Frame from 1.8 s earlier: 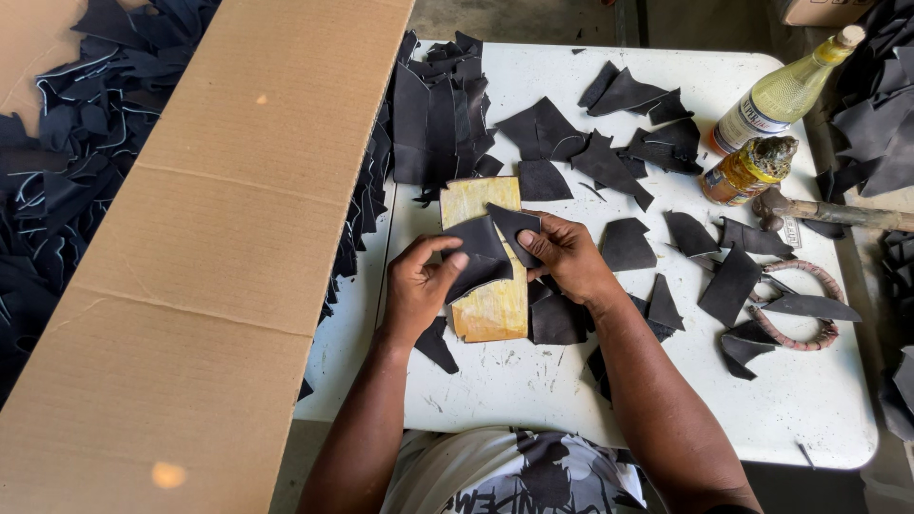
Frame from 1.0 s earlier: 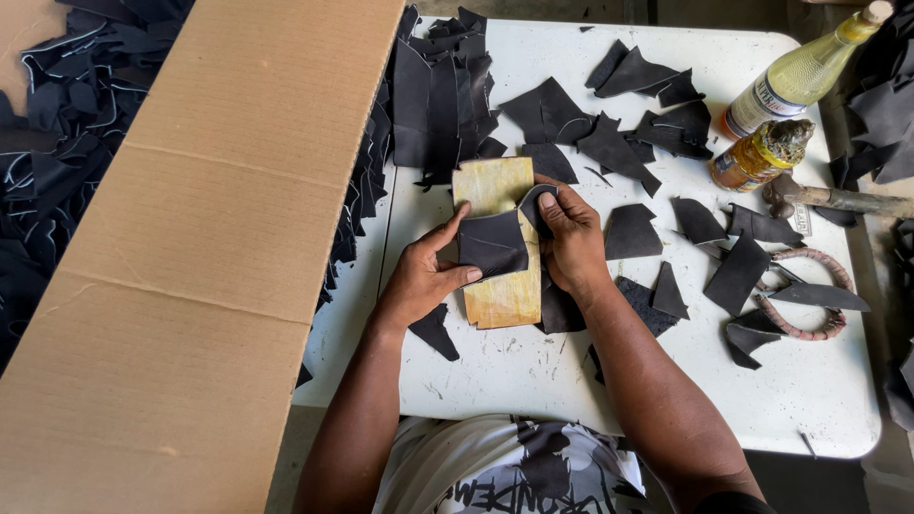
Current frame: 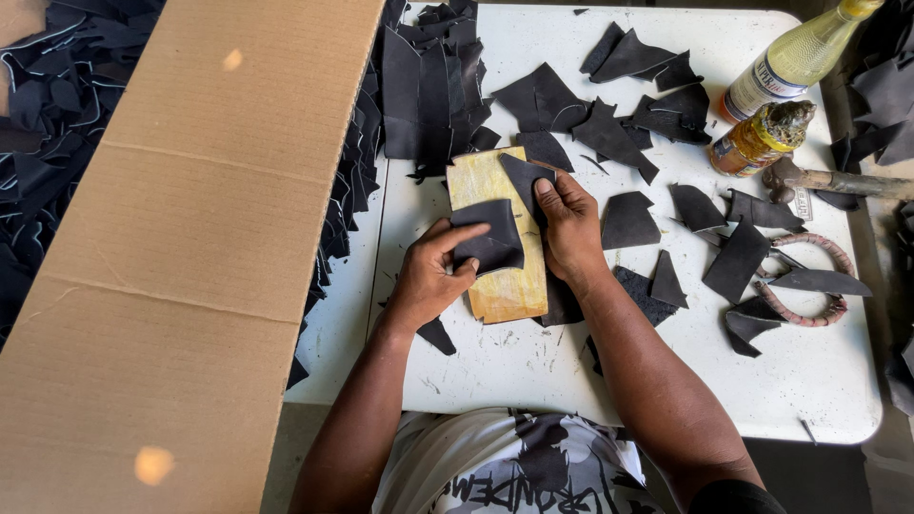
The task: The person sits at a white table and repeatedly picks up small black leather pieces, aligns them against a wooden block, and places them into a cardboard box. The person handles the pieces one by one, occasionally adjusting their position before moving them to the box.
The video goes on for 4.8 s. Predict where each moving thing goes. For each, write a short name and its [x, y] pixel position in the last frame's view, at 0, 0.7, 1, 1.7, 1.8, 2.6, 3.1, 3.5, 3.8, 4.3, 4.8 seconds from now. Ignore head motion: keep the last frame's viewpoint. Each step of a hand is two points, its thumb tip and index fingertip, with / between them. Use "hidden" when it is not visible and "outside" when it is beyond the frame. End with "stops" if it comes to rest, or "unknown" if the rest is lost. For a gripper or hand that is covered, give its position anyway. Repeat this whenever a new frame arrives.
yellow wooden block: [497, 236] [493, 234] [476, 232] [491, 286] [489, 294] [491, 298] [492, 293] [486, 273] [462, 246] [470, 260] [488, 277]
folded black leather patchwork: [487, 237] [483, 237] [466, 236] [477, 285] [476, 295] [480, 299] [484, 295] [477, 276] [454, 252] [463, 265] [478, 278]
triangular black leather piece: [527, 183] [531, 179] [709, 129] [663, 199] [584, 275] [531, 298] [570, 274] [712, 318] [738, 335] [696, 362] [696, 362]
rectangular black leather strip: [735, 261] [735, 261] [735, 261] [735, 261] [735, 261] [735, 261] [735, 261] [735, 261] [735, 261] [735, 261] [700, 244]
left hand: [479, 263]/[489, 232] [495, 264]/[493, 217] [476, 257]/[476, 214] [484, 314]/[489, 262] [487, 321]/[490, 273] [491, 324]/[495, 278] [491, 318]/[493, 272] [486, 304]/[487, 256] [468, 276]/[466, 227] [473, 291]/[471, 244] [488, 305]/[490, 260]
right hand: [542, 181]/[526, 173] [552, 176]/[538, 167] [727, 135]/[710, 126] [681, 211]/[682, 199] [615, 278]/[612, 262] [546, 302]/[547, 290] [593, 286]/[591, 265] [734, 330]/[734, 294] [732, 353]/[765, 318] [745, 270]/[766, 269] [693, 260]/[703, 224]

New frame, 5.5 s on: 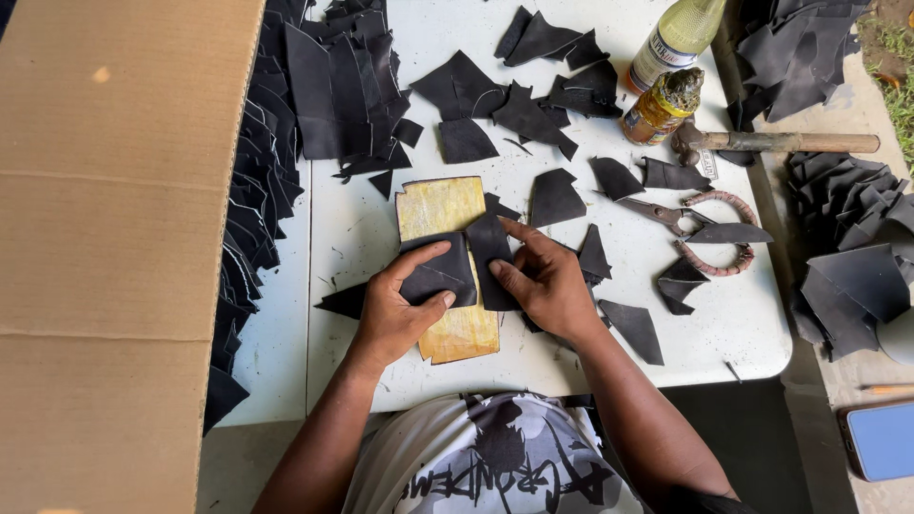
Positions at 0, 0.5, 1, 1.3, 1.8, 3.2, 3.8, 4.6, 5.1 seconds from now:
yellow wooden block: [448, 268] [444, 271] [436, 279] [436, 282] [441, 277] [427, 266] [428, 263] [359, 258] [312, 246]
folded black leather patchwork: [437, 271] [434, 272] [423, 279] [422, 282] [429, 277] [416, 265] [419, 266] [350, 261] [304, 251]
rectangular black leather strip: [493, 261] [487, 259] [483, 275] [490, 279] [490, 226] [470, 258] [481, 258] [531, 229] [658, 251]
left hand: [451, 298]/[449, 247] [448, 298]/[444, 249] [435, 304]/[432, 254] [433, 308]/[431, 257] [442, 302]/[440, 253] [434, 290]/[428, 243] [435, 287]/[429, 240] [368, 285]/[355, 238] [327, 274]/[309, 226]
right hand: [493, 268]/[502, 222] [486, 254]/[487, 228] [484, 259]/[480, 235] [490, 265]/[481, 237] [486, 238]/[493, 219] [468, 276]/[479, 243] [472, 286]/[481, 241] [523, 263]/[529, 212] [672, 258]/[677, 244]

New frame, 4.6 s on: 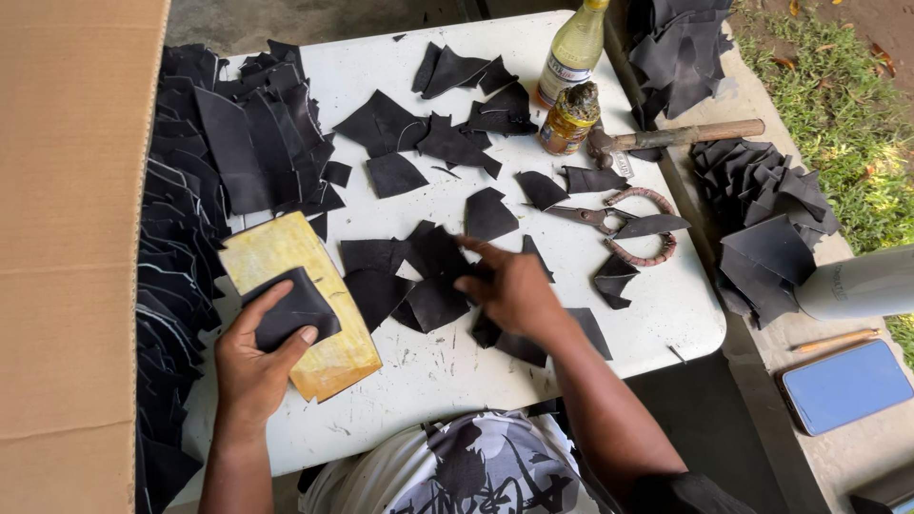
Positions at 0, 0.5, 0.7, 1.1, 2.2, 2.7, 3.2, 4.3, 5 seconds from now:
yellow wooden block: [300, 306] [249, 302] [248, 301] [240, 296] [235, 299] [258, 303] [270, 307] [291, 313] [304, 320]
folded black leather patchwork: [291, 310] [241, 308] [236, 307] [226, 302] [217, 304] [246, 307] [258, 311] [279, 314] [291, 320]
rectangular black leather strip: [440, 258] [578, 257] stops
squarish black leather piece: [436, 303] [436, 303] [436, 303] [436, 303] [409, 297] [460, 274] [458, 270] [449, 265] [454, 271]
left hand: [313, 331]/[294, 287] [269, 328]/[244, 283] [264, 328]/[238, 284] [248, 319]/[212, 279] [241, 326]/[215, 283] [270, 327]/[248, 282] [279, 331]/[262, 287] [300, 335]/[285, 293] [311, 341]/[296, 297]
right hand: [462, 284]/[460, 235] [603, 256]/[605, 242] [565, 241]/[569, 211] [406, 283]/[375, 275] [384, 337]/[385, 289] [468, 258]/[449, 235] [457, 235]/[443, 230] [438, 257]/[441, 261] [461, 270]/[451, 255]

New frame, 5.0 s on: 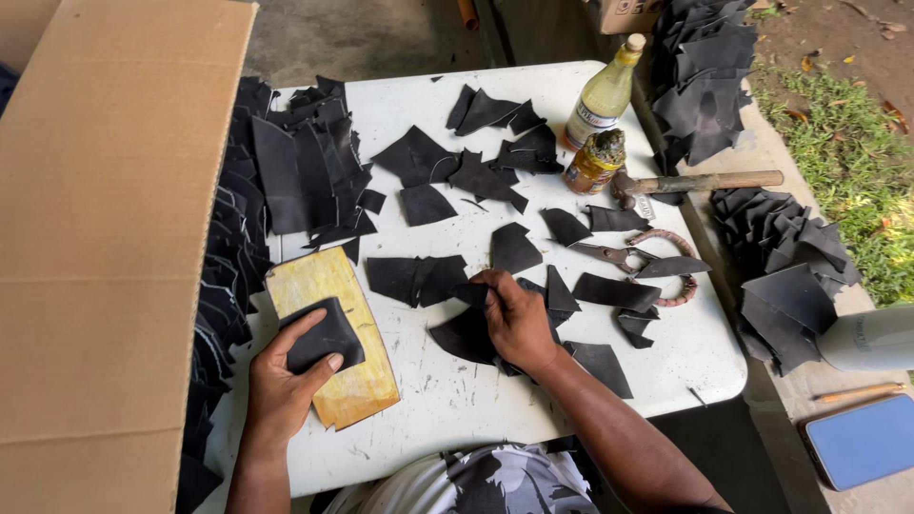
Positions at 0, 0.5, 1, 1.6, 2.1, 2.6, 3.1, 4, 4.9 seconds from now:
yellow wooden block: [334, 337] [331, 336] [295, 323] [299, 322] [305, 316] [297, 319] [298, 321] [305, 324] [334, 308]
folded black leather patchwork: [321, 337] [321, 335] [283, 326] [288, 325] [290, 320] [286, 323] [289, 324] [296, 329] [322, 308]
squarish black leather piece: [477, 297] [456, 361] stops
jagged black leather piece: [486, 178] [486, 178] [473, 194] [475, 200] [477, 204] [458, 190] [425, 242] stops
small four-sided black leather piece: [426, 204] [426, 204] [426, 204] [410, 204] [402, 216] [390, 236] [390, 236] [390, 236] hidden
tiny black leather triangle: [351, 248] [351, 248] [351, 248] [351, 248] [341, 241] [354, 268] [354, 268] hidden hidden
pointed black leather patch: [440, 164] [440, 164] [440, 164] [440, 164] [440, 164] [440, 164] [440, 164] [451, 165] [400, 259]
left hand: [339, 359]/[327, 314] [337, 356]/[325, 315] [299, 344]/[277, 304] [305, 344]/[285, 305] [312, 338]/[292, 299] [308, 339]/[286, 301] [310, 341]/[291, 304] [317, 345]/[296, 306] [341, 328]/[327, 286]
right hand: [487, 296]/[478, 281] [456, 287]/[447, 241] [445, 224]/[449, 205] [444, 220]/[447, 202] [366, 248]/[379, 221] [482, 197]/[473, 183] [461, 255]/[458, 239] [456, 182]/[458, 150] [435, 268]/[434, 253]

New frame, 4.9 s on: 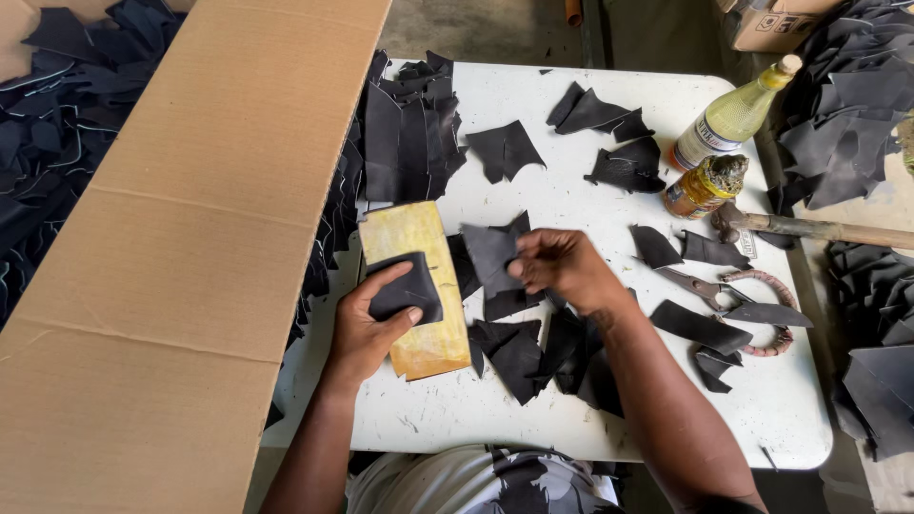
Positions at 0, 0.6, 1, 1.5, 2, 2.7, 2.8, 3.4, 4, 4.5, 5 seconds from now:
yellow wooden block: [416, 291] [434, 287] [438, 286] [458, 286] [464, 285] [455, 286] [454, 287] [442, 326] [433, 304] [425, 293] [440, 276]
folded black leather patchwork: [404, 290] [423, 286] [427, 285] [444, 284] [449, 287] [442, 286] [441, 287] [437, 315] [431, 294] [422, 282] [430, 276]
pointed black leather patch: [494, 256] [475, 276] [478, 278] [497, 274] [502, 273] [493, 283] [492, 283] [467, 353] [461, 329] [455, 318] [478, 270]
left hand: [419, 313]/[412, 269] [438, 307]/[432, 262] [441, 306]/[437, 261] [450, 304]/[431, 234] [404, 297]/[424, 226] [455, 318]/[459, 266] [454, 319]/[457, 268] [421, 343]/[462, 317] [414, 321]/[453, 295] [408, 310]/[443, 278] [442, 299]/[442, 260]
right hand: [517, 269]/[517, 254] [494, 289]/[497, 273] [495, 279]/[490, 264] [477, 296]/[486, 254] [481, 294]/[492, 246] [543, 240]/[491, 255] [544, 241]/[492, 256] [543, 245]/[499, 277] [521, 262]/[522, 225] [500, 288]/[514, 251] [498, 291]/[502, 249]

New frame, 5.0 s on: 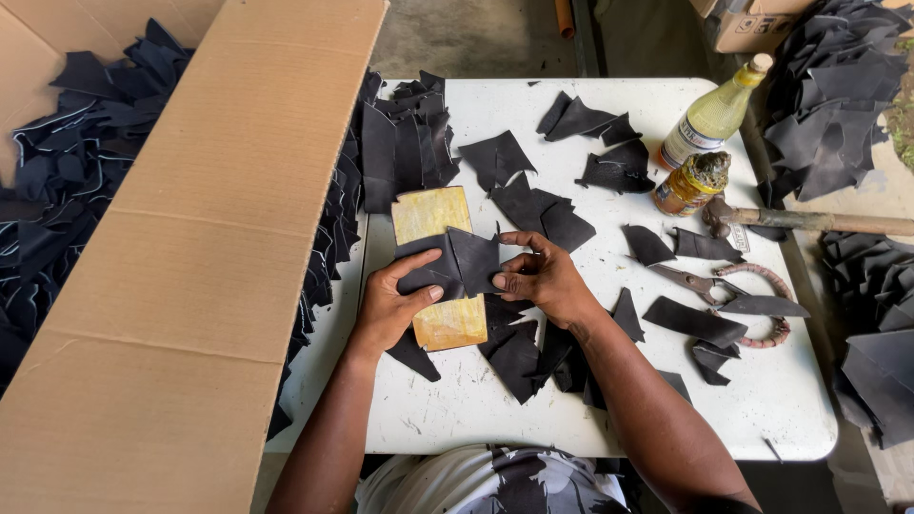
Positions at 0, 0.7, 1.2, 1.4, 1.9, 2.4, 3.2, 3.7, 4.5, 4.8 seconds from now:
yellow wooden block: [440, 268] [435, 268] [436, 269] [438, 270] [433, 275] [401, 260] [398, 252] [457, 274] stops
folded black leather patchwork: [430, 268] [424, 269] [425, 271] [427, 272] [420, 273] [394, 264] [388, 255] [444, 274] stops
pointed black leather patch: [476, 261] [498, 240] [471, 260] [472, 261] [465, 263] [465, 298] [492, 291] hidden hidden hidden
bell-shaped black leather piece: [567, 227] [567, 227] [567, 227] [567, 227] [567, 227] [567, 227] [539, 222] [497, 259] [504, 267] [500, 273]
left hand: [442, 290]/[442, 253] [438, 291]/[435, 255] [440, 291]/[437, 255] [443, 292]/[437, 255] [436, 296]/[431, 260] [412, 283]/[405, 250] [404, 276]/[399, 237] [460, 298]/[458, 259] [449, 291]/[459, 265] [456, 305]/[458, 264]
right hand: [496, 281]/[500, 241] [509, 260]/[512, 251] [493, 279]/[498, 259] [491, 280]/[498, 260] [485, 283]/[490, 262] [486, 324]/[486, 294] [558, 234]/[566, 222] [516, 264]/[520, 251] [522, 247]/[507, 244] [508, 275]/[504, 248]

